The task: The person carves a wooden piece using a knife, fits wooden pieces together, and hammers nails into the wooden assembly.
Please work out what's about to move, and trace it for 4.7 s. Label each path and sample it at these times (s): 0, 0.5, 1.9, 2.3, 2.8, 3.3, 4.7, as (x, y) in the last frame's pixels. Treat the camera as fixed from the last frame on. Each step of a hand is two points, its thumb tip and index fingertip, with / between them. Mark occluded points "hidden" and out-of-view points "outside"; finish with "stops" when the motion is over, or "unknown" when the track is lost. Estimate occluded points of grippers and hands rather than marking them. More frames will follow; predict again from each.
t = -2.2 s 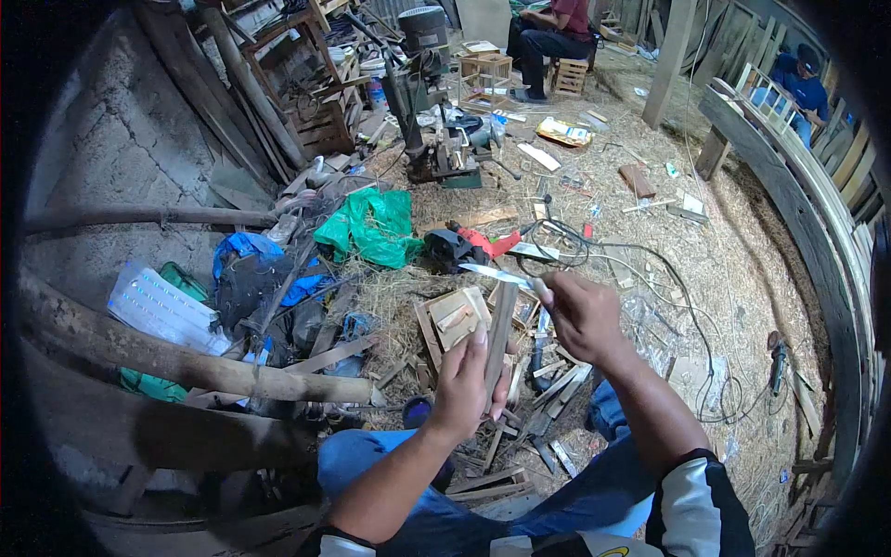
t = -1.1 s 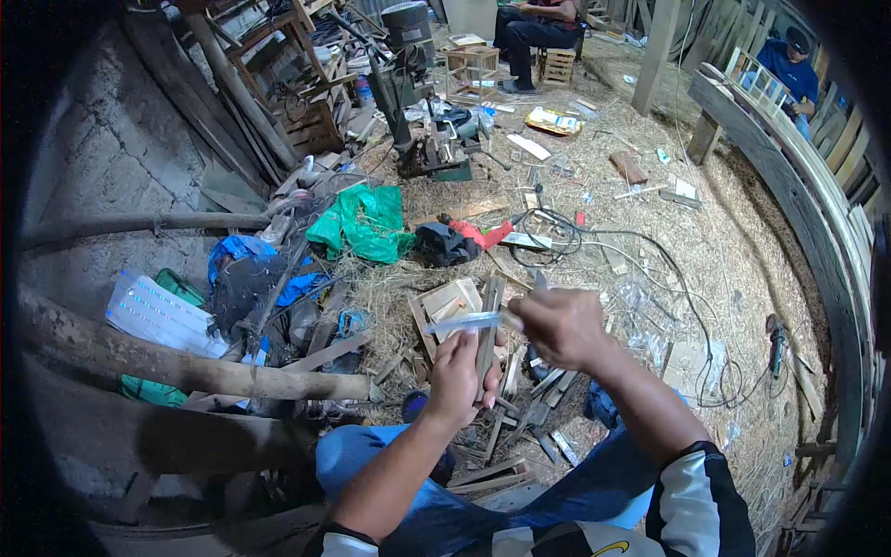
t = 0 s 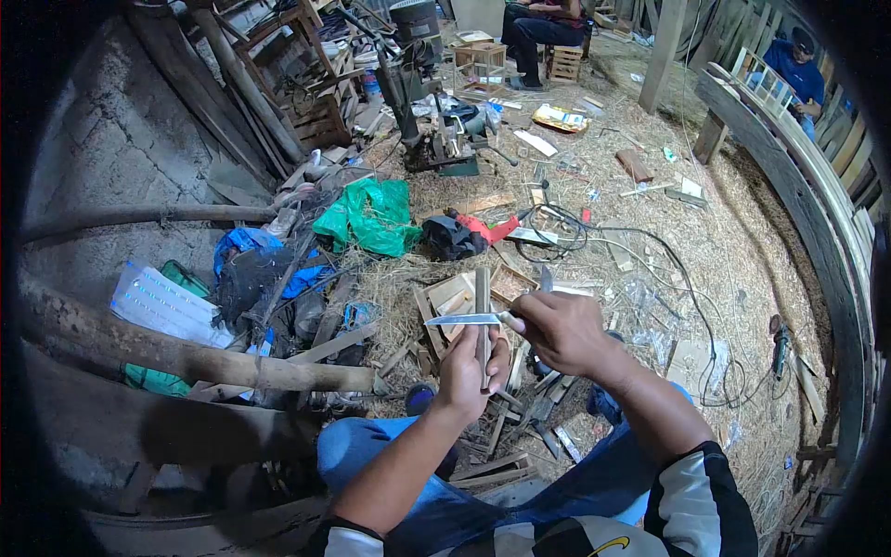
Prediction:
steel carving knife: (480, 319) (507, 281) (509, 280) (479, 330) (484, 333) (481, 327) (569, 229)
short wooden stick: (483, 330) (493, 338) (491, 340) (487, 328) (492, 330) (490, 336) (520, 355)
left hand: (468, 316)/(497, 336) (477, 325)/(502, 352) (480, 327)/(508, 345) (475, 325)/(511, 333) (481, 331)/(498, 334) (474, 330)/(504, 343) (506, 353)/(520, 372)
right hand: (520, 327)/(525, 311) (537, 286)/(546, 284) (540, 289)/(547, 281) (516, 335)/(519, 321) (524, 330)/(528, 316) (521, 331)/(528, 319) (587, 253)/(591, 248)

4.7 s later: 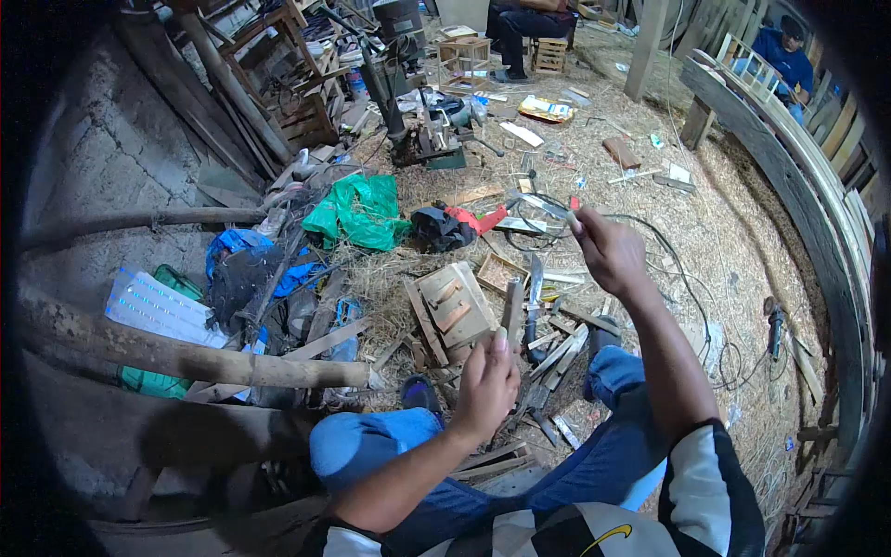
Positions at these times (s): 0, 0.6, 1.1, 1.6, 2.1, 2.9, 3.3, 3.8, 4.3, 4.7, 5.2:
steel carving knife: (554, 209) (496, 298) (509, 260) (489, 303) (474, 302) (583, 225) (484, 302) (482, 319) (495, 301) (471, 321) (480, 325)
short wooden stick: (510, 334) (501, 321) (480, 326) (492, 340) (474, 336) (463, 352) (472, 348) (490, 353) (487, 353) (483, 358) (487, 360)
left hand: (495, 332)/(511, 351) (501, 322)/(517, 335) (482, 323)/(497, 331) (476, 321)/(502, 349) (459, 318)/(488, 351) (443, 346)/(471, 380) (464, 335)/(488, 344) (481, 334)/(506, 355) (477, 342)/(500, 374) (466, 337)/(491, 368) (473, 338)/(494, 368)
right hand: (573, 232)/(577, 227) (528, 303)/(538, 290) (537, 275)/(542, 267) (522, 301)/(535, 292) (507, 305)/(519, 298) (598, 241)/(606, 240) (510, 322)/(517, 303) (511, 322)/(521, 314) (523, 296)/(527, 297) (508, 318)/(513, 316) (513, 314)/(517, 311)

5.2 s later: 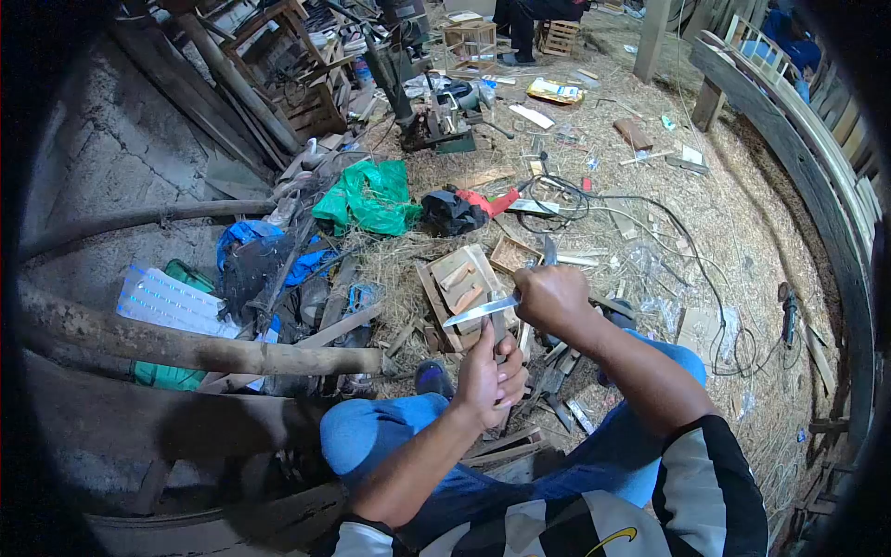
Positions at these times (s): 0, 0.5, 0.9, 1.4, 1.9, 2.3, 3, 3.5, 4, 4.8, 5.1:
steel carving knife: (491, 306) (483, 304) (487, 309) (571, 217) (477, 312) (569, 219) (484, 310) (578, 215) (498, 264) (526, 242) (524, 247)
short wooden stick: (498, 343) (487, 341) (500, 346) (460, 344) (494, 349) (504, 367) (499, 349) (472, 349) (452, 326) (451, 334) (490, 348)
left hand: (483, 320)/(505, 351) (472, 314)/(496, 348) (484, 317)/(508, 350) (441, 323)/(471, 360) (478, 321)/(500, 356) (487, 344)/(504, 390) (485, 321)/(508, 354) (451, 327)/(480, 363) (434, 314)/(461, 300) (385, 318)/(439, 309) (483, 325)/(518, 328)
right hand: (525, 295)/(529, 292) (520, 295)/(527, 296) (522, 297)/(528, 293) (590, 230)/(593, 236) (515, 311)/(522, 304) (588, 234)/(590, 240) (517, 301)/(525, 298) (592, 226)/(595, 228) (488, 289)/(490, 317) (495, 280)/(487, 291) (504, 281)/(494, 281)

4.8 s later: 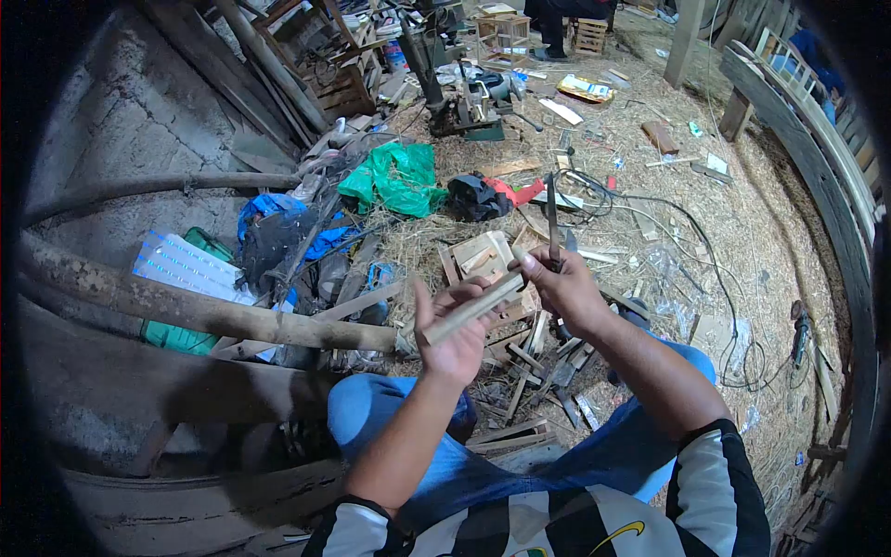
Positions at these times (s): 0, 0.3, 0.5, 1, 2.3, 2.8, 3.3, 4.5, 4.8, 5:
steel carving knife: (553, 223) (551, 227) (548, 233) (503, 287) hidden (499, 306) hidden hidden (593, 230) (513, 300)
short wooden stick: (473, 308) (511, 324) (503, 319) (500, 312) (511, 324) (509, 328) (509, 327) (508, 333) (498, 332) (514, 332)
left hand: (409, 287)/(464, 281) (505, 300)/(539, 307) (496, 295)/(527, 309) (482, 292)/(518, 304) (498, 310)/(523, 328) (500, 308)/(525, 322) (503, 312)/(528, 333) (496, 305)/(521, 333) (482, 310)/(512, 333) (504, 315)/(530, 328)
right hand: (520, 257)/(512, 269) (529, 258)/(519, 259) (543, 246)/(540, 253) (543, 289)/(549, 281) (571, 260)/(575, 260) (532, 310)/(545, 305) (566, 273)/(572, 272) (564, 276)/(567, 277) (607, 248)/(609, 250) (545, 300)/(549, 295)

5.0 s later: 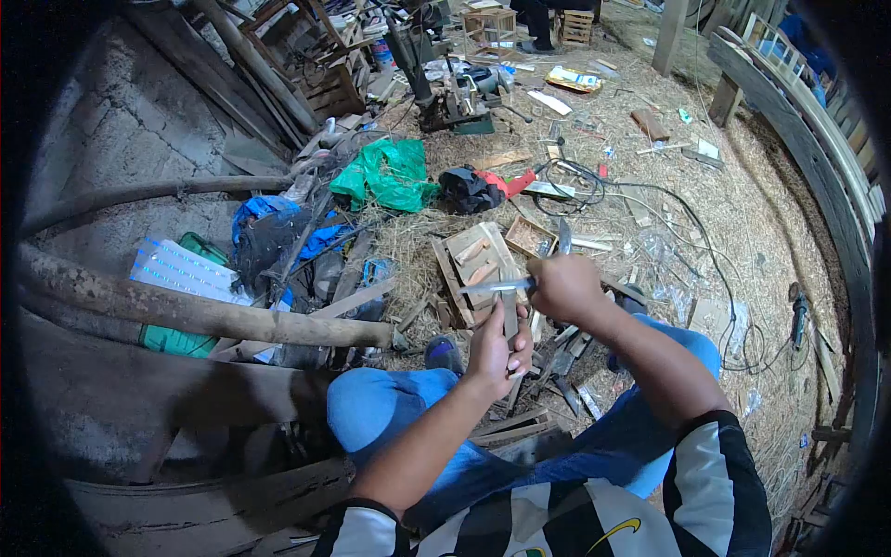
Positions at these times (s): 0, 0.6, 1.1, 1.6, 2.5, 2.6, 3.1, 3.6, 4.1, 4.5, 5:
steel carving knife: (507, 285) (594, 211) (504, 288) (494, 294) (545, 228) (513, 273) (567, 215) (493, 301) (508, 286) (522, 263) (505, 290)
short wooden stick: (508, 316) (504, 325) (498, 319) (505, 323) (503, 321) (501, 318) (522, 338) (500, 318) (504, 321) (499, 323) (513, 319)
left hand: (497, 299)/(524, 312) (484, 303)/(517, 332) (479, 297)/(512, 313) (488, 297)/(521, 314) (485, 299)/(517, 324) (484, 296)/(512, 324) (505, 317)/(530, 351) (490, 300)/(513, 317) (490, 298)/(512, 321) (487, 304)/(510, 323) (499, 298)/(520, 326)
right hand: (539, 284)/(542, 279) (609, 226)/(614, 226) (536, 284)/(542, 280) (524, 292)/(535, 284) (576, 238)/(579, 239) (544, 275)/(549, 271) (591, 230)/(595, 234) (528, 294)/(538, 292) (542, 278)/(548, 276) (552, 270)/(560, 267) (540, 280)/(547, 278)

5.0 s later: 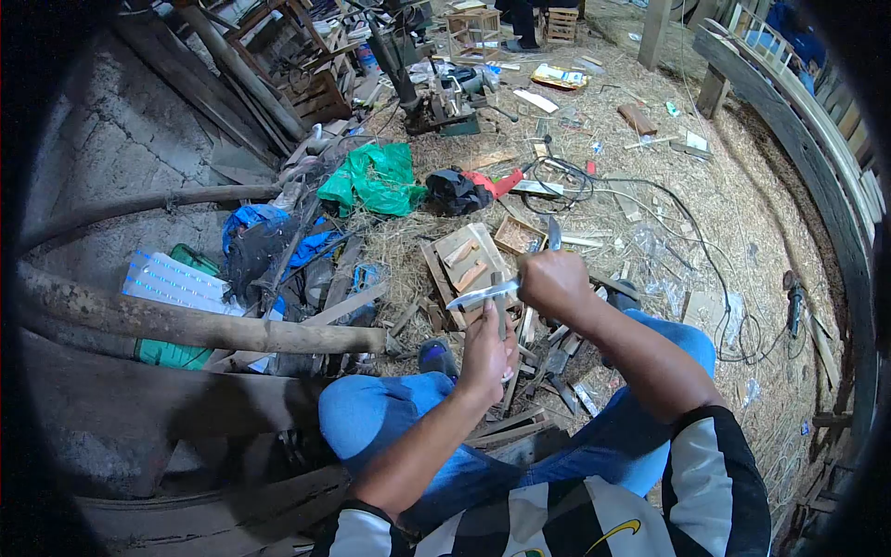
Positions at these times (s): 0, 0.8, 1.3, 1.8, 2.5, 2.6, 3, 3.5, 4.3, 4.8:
steel carving knife: (493, 291) (489, 293) (507, 256) (510, 246) (497, 274) (502, 269) (498, 262) (461, 270) (468, 266) (473, 270)
short wooden stick: (501, 320) (501, 323) (480, 325) (446, 307) (435, 314) (445, 310) (458, 294) (454, 272) (463, 280) (467, 274)
left hand: (486, 300)/(509, 327) (491, 304)/(513, 323) (461, 303)/(492, 323) (428, 282)/(455, 283) (411, 296)/(429, 296) (424, 295)/(439, 297) (443, 281)/(444, 284) (450, 268)/(445, 266) (463, 291)/(454, 277) (466, 289)/(458, 276)
right hand: (528, 280)/(536, 277) (522, 279)/(529, 278) (534, 262)/(535, 257) (514, 267)/(526, 254) (503, 287)/(514, 283) (506, 280)/(517, 278) (504, 267)/(509, 272) (467, 280)/(470, 271) (465, 272)/(478, 269) (467, 276)/(478, 273)

